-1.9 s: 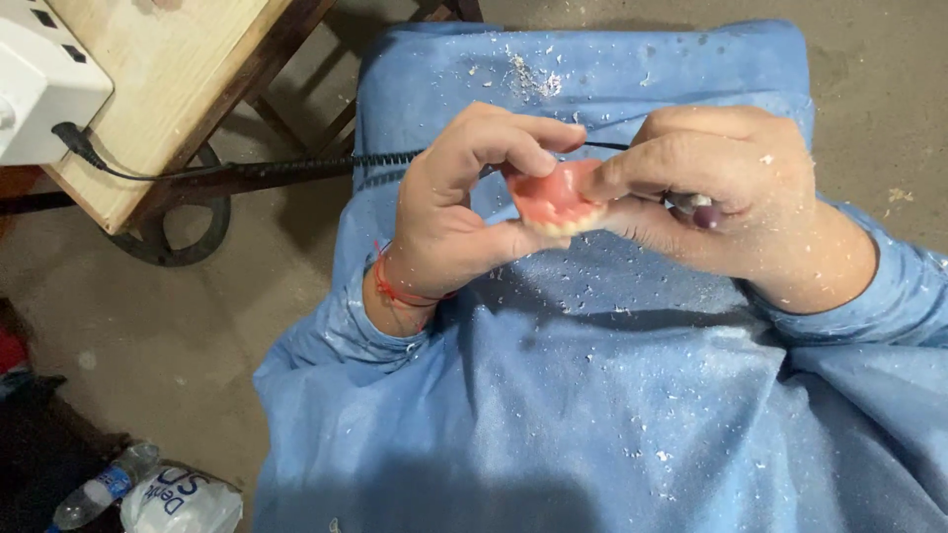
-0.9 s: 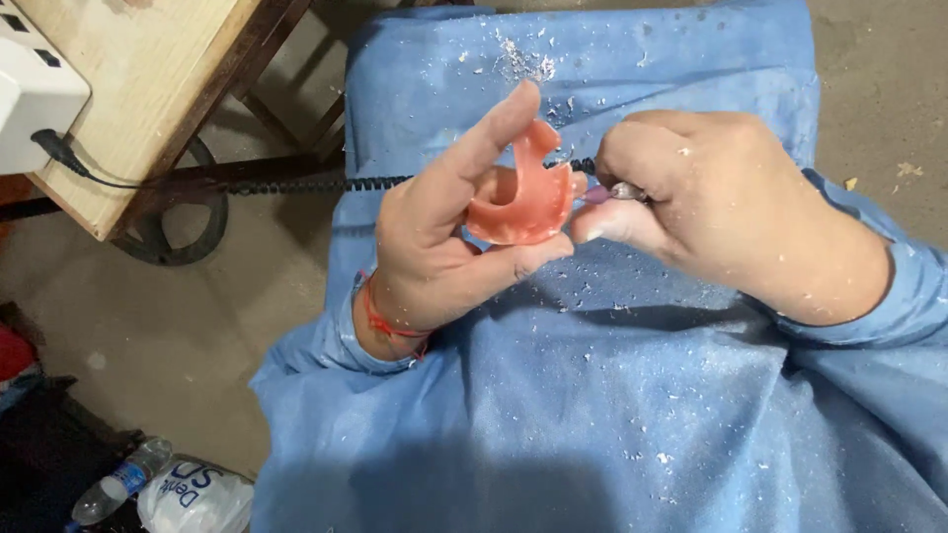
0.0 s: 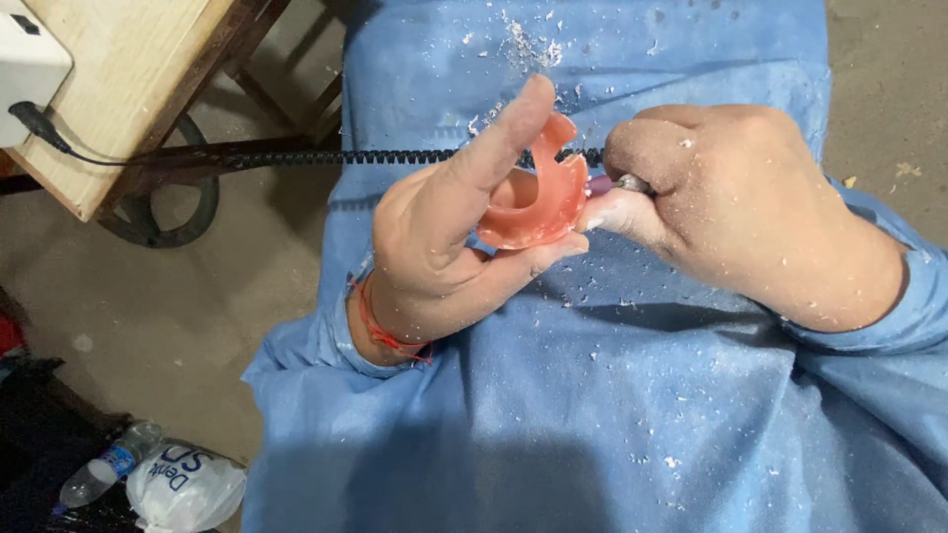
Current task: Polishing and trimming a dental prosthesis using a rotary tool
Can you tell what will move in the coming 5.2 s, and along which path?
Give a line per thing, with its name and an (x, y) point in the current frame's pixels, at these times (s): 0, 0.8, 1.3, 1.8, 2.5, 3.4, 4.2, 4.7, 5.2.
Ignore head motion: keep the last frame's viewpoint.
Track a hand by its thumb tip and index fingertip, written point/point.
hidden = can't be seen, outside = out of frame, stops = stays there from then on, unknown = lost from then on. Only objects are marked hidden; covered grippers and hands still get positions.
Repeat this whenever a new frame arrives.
pink denture with white teeth: (550, 200) (555, 200) (554, 199) (553, 205) (554, 191) (539, 164) (539, 175) (538, 174) (549, 193)
corded rotary tool with purple bur: (634, 184) (633, 171) (635, 171) (637, 153) (646, 147) (651, 170) (624, 174) stops
left hand: (586, 233)/(529, 100) (567, 191)/(539, 111) (572, 211)/(542, 107) (577, 196)/(560, 124) (568, 189)/(567, 114) (575, 230)/(548, 69) (580, 220)/(520, 73) (581, 216)/(512, 71) (562, 166)/(523, 106)
right hand: (585, 209)/(647, 186) (577, 201)/(670, 174) (579, 201)/(670, 173) (575, 209)/(681, 163) (579, 205)/(667, 147) (592, 209)/(652, 175) (579, 197)/(633, 180) (579, 192)/(631, 173) (564, 196)/(668, 172)

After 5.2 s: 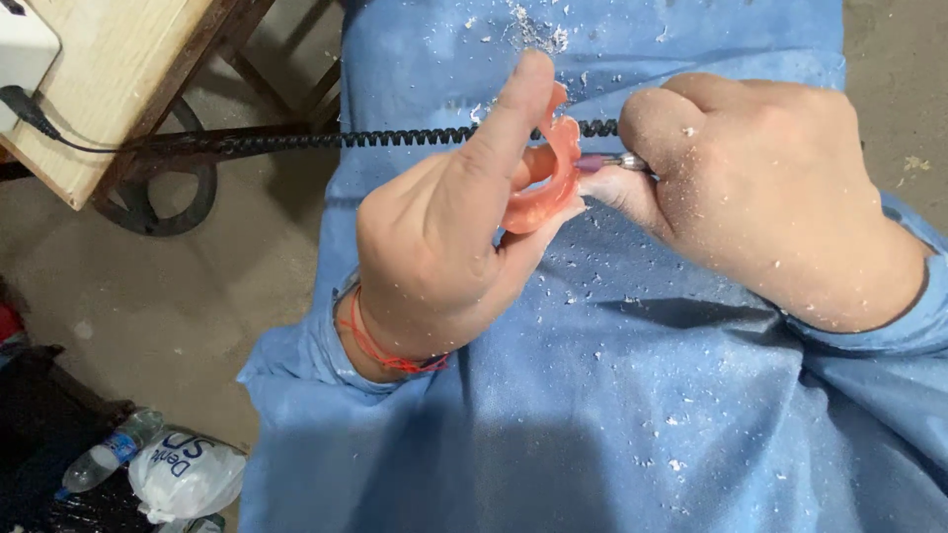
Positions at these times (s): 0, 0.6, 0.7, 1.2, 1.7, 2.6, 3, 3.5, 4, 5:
pink denture with white teeth: (558, 181) (558, 178) (558, 178) (555, 176) (561, 177) (559, 159) (581, 160) (573, 165) (547, 181) (543, 195)
corded rotary tool with purple bur: (634, 161) (633, 147) (632, 148) (632, 152) (645, 138) (717, 181) (729, 176) (726, 185) (703, 174) (629, 187)
left hand: (571, 152)/(534, 86) (557, 132)/(545, 79) (564, 131)/(545, 79) (552, 133)/(544, 77) (563, 188)/(555, 94) (563, 223)/(594, 88) (559, 217)/(575, 118) (587, 247)/(603, 89) (584, 256)/(547, 90) (590, 259)/(512, 102)
right hand: (571, 184)/(681, 160) (568, 176)/(688, 155) (565, 173)/(687, 158) (569, 170)/(691, 156) (576, 197)/(697, 136) (590, 224)/(581, 105) (600, 207)/(617, 155) (600, 202)/(611, 165) (594, 197)/(607, 112) (580, 221)/(638, 184)

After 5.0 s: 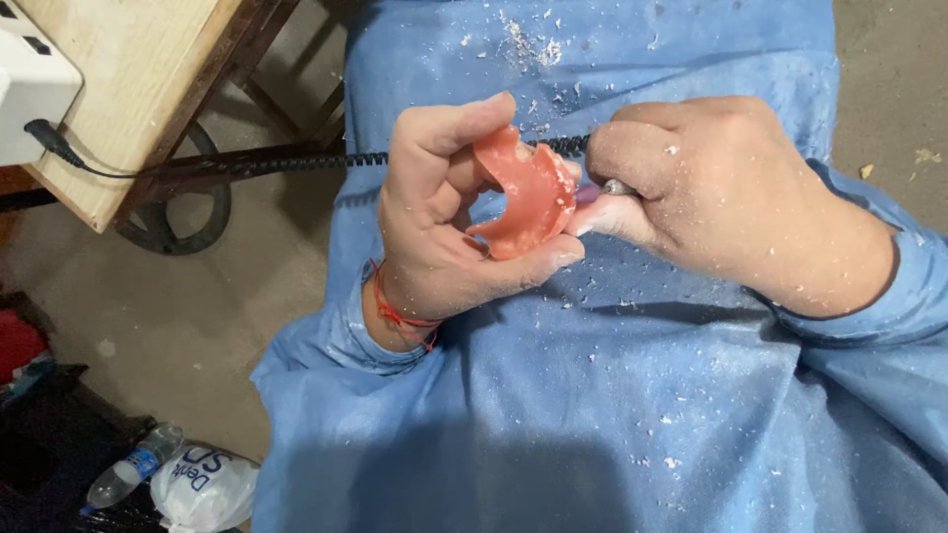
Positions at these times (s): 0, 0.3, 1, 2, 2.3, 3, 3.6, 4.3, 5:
pink denture with white teeth: (532, 198) (534, 198) (543, 209) (540, 197) (545, 196) (524, 153) (573, 157) (565, 171) (552, 147)
corded rotary tool with purple bur: (618, 188) (619, 187) (623, 176) (613, 176) (615, 175) (649, 153) (694, 174) (698, 183) (713, 95)
left hand: (581, 259)/(498, 112) (580, 263)/(502, 117) (576, 215)/(523, 132) (541, 176)/(535, 117) (552, 175)/(534, 109) (559, 226)/(508, 52) (558, 199)/(579, 84) (561, 198)/(541, 115) (571, 211)/(534, 75)
right hand: (570, 223)/(628, 185) (576, 220)/(625, 181) (567, 211)/(670, 172) (559, 203)/(673, 172) (562, 201)/(676, 170) (591, 158)/(690, 140) (584, 207)/(592, 156) (594, 241)/(603, 181) outside/(713, 35)

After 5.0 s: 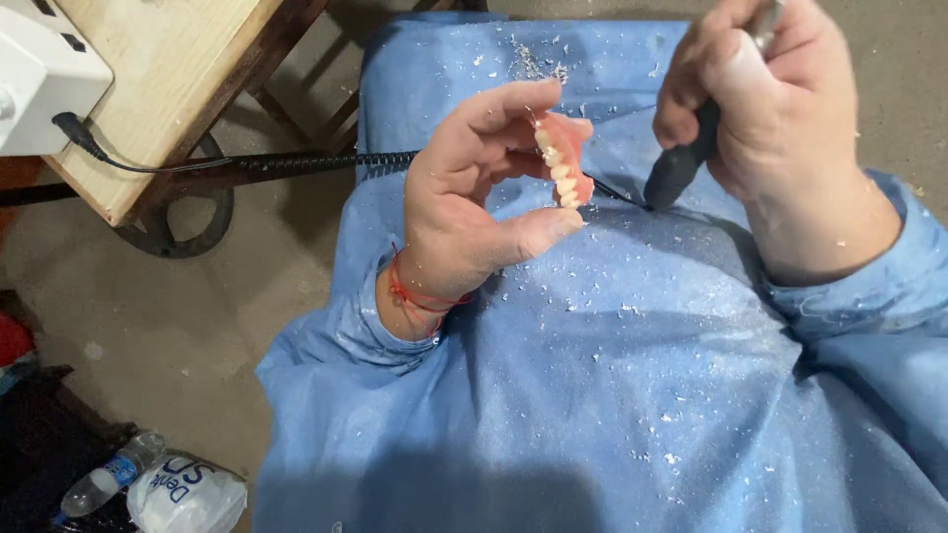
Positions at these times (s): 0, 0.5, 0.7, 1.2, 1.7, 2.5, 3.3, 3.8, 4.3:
pink denture with white teeth: (563, 160) (573, 167) (587, 182) (617, 187) (622, 192) (617, 195) (608, 193) (615, 191) (617, 196)
corded rotary tool with purple bur: (708, 121) (666, 154) (655, 184) (656, 197) (663, 202) (663, 194) (664, 190) (655, 203) (661, 202)
left hand: (579, 219)/(550, 94) (589, 234)/(555, 93) (605, 242)/(576, 95) (623, 249)/(622, 111) (631, 257)/(630, 109) (626, 250)/(618, 111) (625, 244)/(600, 114) (623, 251)/(619, 117) (623, 254)/(623, 119)
right hand: (702, 28)/(709, 68) (638, 188)/(623, 159) (637, 224)/(643, 197) (657, 223)/(630, 211) (661, 226)/(625, 215) (654, 232)/(657, 194) (636, 205)/(675, 185) (650, 238)/(635, 209) (654, 235)/(633, 194)

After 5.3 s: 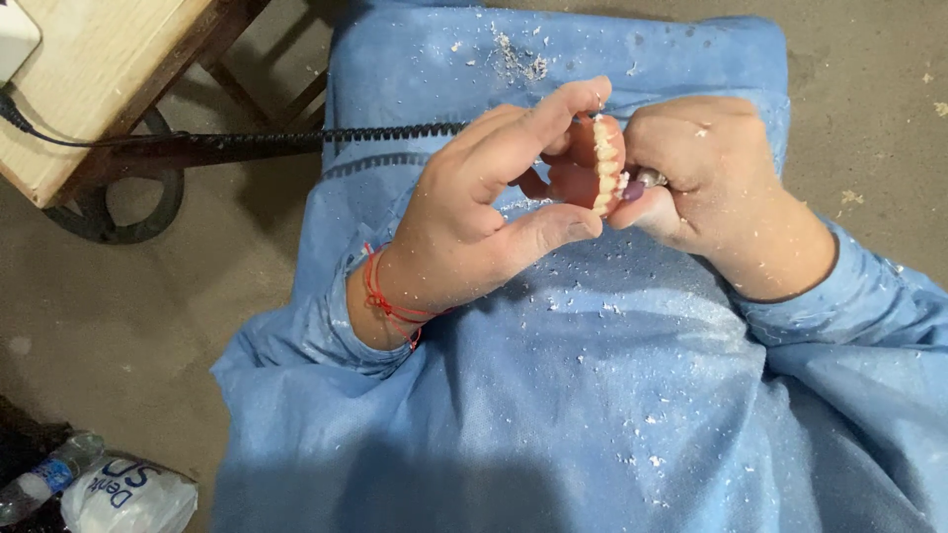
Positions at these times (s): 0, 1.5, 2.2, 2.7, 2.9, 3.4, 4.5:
pink denture with white teeth: (592, 166) (573, 151) (576, 171) (579, 176) (586, 177) (585, 163) (564, 160)
corded rotary tool with purple bur: (647, 178) (642, 156) (643, 166) (660, 159) (667, 158) (676, 163) (685, 167)
left hand: (597, 224)/(594, 96) (602, 199)/(564, 105) (595, 221)/(563, 133) (588, 204)/(587, 149) (579, 209)/(572, 160) (562, 208)/(531, 169) (583, 200)/(591, 118)
right hand: (627, 216)/(641, 181) (629, 192)/(619, 177) (629, 207)/(622, 172) (634, 195)/(640, 172) (642, 191)/(643, 170) (641, 194)/(650, 175) (626, 208)/(658, 161)

